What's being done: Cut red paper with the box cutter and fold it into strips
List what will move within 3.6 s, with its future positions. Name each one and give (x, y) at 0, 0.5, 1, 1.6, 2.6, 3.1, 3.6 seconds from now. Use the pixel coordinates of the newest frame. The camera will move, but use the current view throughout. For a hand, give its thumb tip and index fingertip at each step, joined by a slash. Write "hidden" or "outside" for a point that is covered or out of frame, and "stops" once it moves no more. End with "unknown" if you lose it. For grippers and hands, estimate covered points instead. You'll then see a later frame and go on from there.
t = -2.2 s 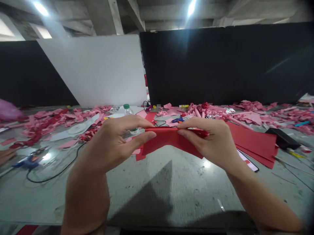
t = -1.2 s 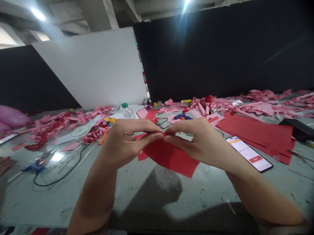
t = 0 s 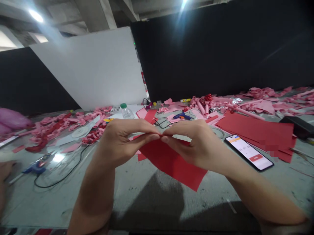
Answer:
red paper sheet with pointed corner: (168, 158) (164, 154) (163, 152) (164, 155) (151, 138) (142, 129) (135, 125)
left hand: (159, 136)/(162, 136) (152, 129)/(156, 128) (151, 129)/(153, 128) (155, 125)/(157, 127) (139, 117)/(138, 119) (124, 111)/(123, 111) (110, 102)/(108, 104)
right hand: (166, 137)/(163, 144) (164, 139)/(161, 147) (165, 136)/(160, 143) (163, 135)/(158, 141) (164, 132)/(161, 136) (165, 130)/(164, 137) (171, 128)/(166, 134)

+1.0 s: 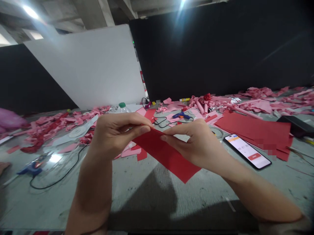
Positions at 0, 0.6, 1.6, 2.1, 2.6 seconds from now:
red paper sheet with pointed corner: (163, 151) (163, 155) (150, 138) (141, 129) (134, 125)
left hand: (151, 128)/(153, 127) (155, 124)/(156, 126) (138, 116)/(137, 118) (123, 110)/(121, 110) (107, 101)/(106, 102)
right hand: (164, 136)/(160, 143) (163, 134)/(158, 140) (163, 132)/(161, 136) (165, 130)/(163, 137) (170, 127)/(166, 134)

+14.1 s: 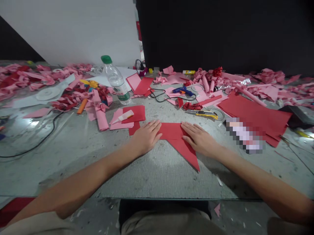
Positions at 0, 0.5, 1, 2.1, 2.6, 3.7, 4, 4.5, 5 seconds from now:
red paper sheet with pointed corner: (173, 135) (164, 132) (174, 135) (172, 135) (175, 138) (177, 145) (176, 139) (177, 162) (176, 151)
yellow box cutter: (207, 115) (207, 115) (207, 115) (207, 115) (207, 115) (207, 115) (207, 115) (203, 115) (217, 129)
left hand: (161, 135)/(162, 124) (160, 135)/(161, 124) (160, 135)/(160, 125) (161, 138)/(159, 126) (163, 139)/(164, 128) (170, 154)/(173, 146) (169, 151)/(174, 141) (166, 157)/(173, 154) (170, 153)/(172, 140)
right hand: (183, 138)/(179, 125) (161, 137)/(160, 124) (186, 135)/(182, 126) (184, 137)/(180, 124) (187, 134)/(182, 131) (178, 152)/(174, 141) (180, 148)/(175, 140) (201, 116)/(200, 111) (212, 135)/(207, 123)

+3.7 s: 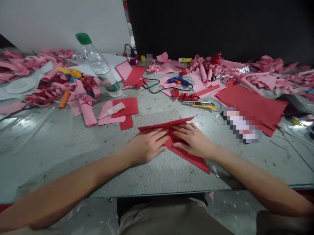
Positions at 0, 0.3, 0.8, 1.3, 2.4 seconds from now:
red paper sheet with pointed corner: (172, 138) (171, 132) (172, 157) (171, 147) (165, 143)
yellow box cutter: (203, 106) (203, 106) (199, 106) (211, 119) (189, 140)
left hand: (164, 149)/(168, 139) (164, 145)/(169, 135) (160, 152)/(168, 148) (165, 147)/(167, 133) (165, 148)/(167, 134)
right hand: (173, 145)/(169, 134) (176, 141)/(170, 133) (197, 107)/(196, 102) (209, 126)/(203, 113) (195, 138)/(185, 136)

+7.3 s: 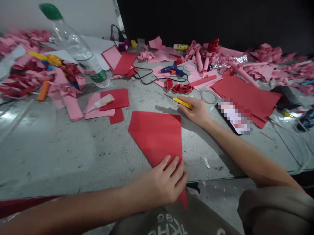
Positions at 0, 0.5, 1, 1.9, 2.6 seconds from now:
red paper sheet with pointed corner: (161, 140) (170, 168) (170, 130) (155, 131) (154, 131)
yellow box cutter: (183, 103) (194, 93) (191, 101) (179, 138) (178, 137)
left hand: (180, 184)/(187, 171) (142, 191)/(137, 175) (139, 104)/(144, 107) (155, 147)/(155, 123) (156, 144)/(155, 124)
right hand: (177, 105)/(176, 97) (190, 94)/(188, 90) (186, 100)/(184, 100) (184, 139)/(175, 133) (185, 137)/(176, 133)

